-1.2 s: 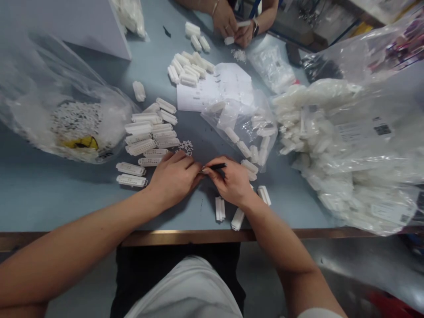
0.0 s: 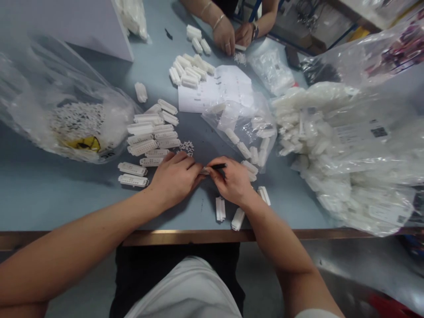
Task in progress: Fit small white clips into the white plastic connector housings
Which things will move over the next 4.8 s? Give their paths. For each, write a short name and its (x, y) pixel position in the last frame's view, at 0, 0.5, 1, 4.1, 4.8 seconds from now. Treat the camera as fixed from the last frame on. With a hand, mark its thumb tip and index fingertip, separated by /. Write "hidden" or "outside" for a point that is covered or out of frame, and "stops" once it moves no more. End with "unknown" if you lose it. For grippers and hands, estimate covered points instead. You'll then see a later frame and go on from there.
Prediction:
black pen-like tool: (216, 167) (218, 165) (214, 167) (231, 158) (234, 157)
white plastic connector housing: (205, 172) (204, 172) (203, 172) (218, 179) hidden
left hand: (204, 174)/(198, 170) (203, 174)/(199, 170) (203, 173)/(197, 171) (194, 204)/(204, 198) (160, 140)/(159, 131)
right hand: (208, 168)/(207, 169) (210, 166)/(209, 166) (206, 168)/(205, 169) (227, 158)/(223, 157) (229, 157)/(227, 157)

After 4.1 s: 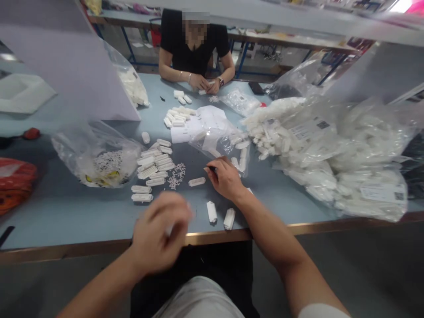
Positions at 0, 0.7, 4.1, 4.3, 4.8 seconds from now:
black pen-like tool: (211, 168) (213, 167) (206, 177) (209, 173) (210, 177)
left hand: (180, 201)/(189, 197) (159, 165)/(159, 160) (154, 235)/(157, 241) (162, 213)/(156, 227) (163, 216)/(156, 228)
right hand: (207, 168)/(205, 168) (209, 167)/(208, 167) (208, 180)/(204, 183) (210, 177)/(204, 179) (210, 176)/(202, 177)

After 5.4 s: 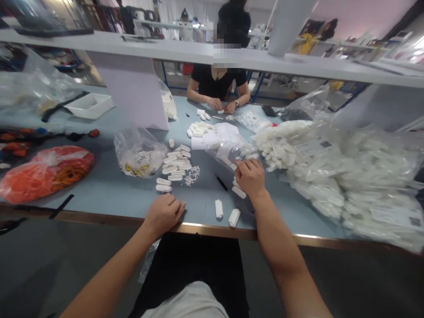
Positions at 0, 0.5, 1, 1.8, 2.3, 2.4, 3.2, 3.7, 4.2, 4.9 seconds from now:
white plastic connector housing: hidden (240, 180) (240, 179) (199, 165) (197, 171) (191, 163) (193, 167) (198, 175) (198, 176) (201, 179)
left hand: (184, 202)/(176, 210) (185, 202)/(177, 210) (185, 204)/(178, 211) (199, 169)/(198, 162) (195, 173)/(196, 166) (190, 166)/(189, 162) (193, 169)/(192, 167) (197, 180)/(198, 175) (193, 181)/(196, 177) (195, 183)/(201, 181)
right hand: (239, 166)/(233, 163) (252, 161)/(247, 155) (244, 178)/(242, 180) (207, 168)/(201, 165) (204, 170)/(201, 167) (204, 170)/(202, 168) (209, 179)/(206, 179) (203, 171)/(197, 172) (200, 172)/(196, 173) (198, 179)/(200, 172)

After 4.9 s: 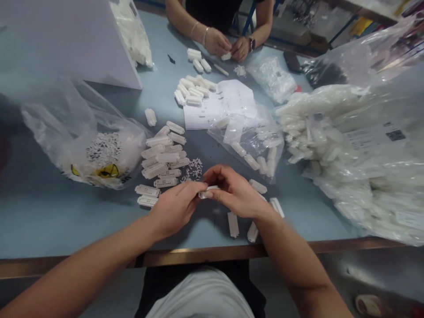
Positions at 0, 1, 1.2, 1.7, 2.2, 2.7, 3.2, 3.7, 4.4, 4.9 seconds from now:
white plastic connector housing: (209, 192) (207, 188) (198, 176) (188, 167) (193, 172) (203, 185) (202, 188) (205, 188) (189, 168) (199, 179)
left hand: (199, 195)/(208, 190) (201, 192)/(205, 188) (194, 180)/(191, 172) (190, 171)/(181, 163) (194, 177)/(186, 167) (202, 189)/(198, 180) (202, 191)/(200, 183) (200, 190)/(202, 184) (188, 172)/(182, 163) (196, 183)/(193, 174)
right hand: (205, 193)/(206, 178) (202, 192)/(202, 178) (205, 184)/(207, 171) (200, 182)/(201, 183) (212, 177)/(208, 177) (214, 181)/(209, 183) (207, 186)/(204, 188) (204, 193)/(205, 183) (202, 182)/(201, 182) (219, 170)/(215, 170)

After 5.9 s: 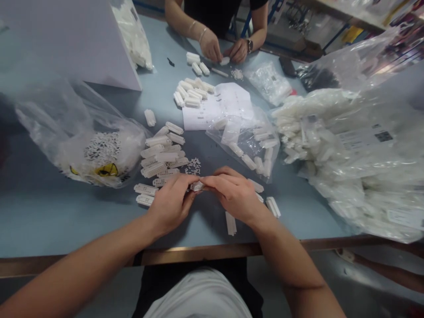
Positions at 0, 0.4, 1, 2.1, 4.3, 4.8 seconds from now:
white plastic connector housing: (198, 186) (206, 192) (189, 170) (197, 178) hidden (196, 178)
left hand: (194, 188)/(199, 182) (195, 194)/(206, 189) (187, 174)/(182, 165) (193, 183)/(192, 175) unknown
right hand: (213, 184)/(196, 184) (208, 193)/(205, 177) (196, 185)/(196, 184) (214, 176)/(210, 178) (208, 170)/(203, 168) (213, 176)/(208, 178)

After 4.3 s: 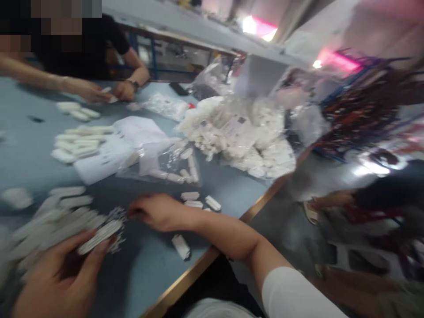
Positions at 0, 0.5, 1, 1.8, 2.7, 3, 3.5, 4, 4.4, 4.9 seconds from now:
white plastic connector housing: hidden (116, 240) (120, 243) (125, 246) (109, 240) (116, 239) (118, 244) (121, 245) (105, 240) (111, 241)
right hand: (136, 217)/(130, 219) (134, 226)/(127, 232) (133, 229)/(126, 239) (126, 245)/(129, 234) (146, 223)/(138, 227) (135, 225)/(129, 226) (129, 233)/(126, 239) (126, 244)/(124, 225) (140, 221)/(140, 221) (135, 222)/(132, 223)

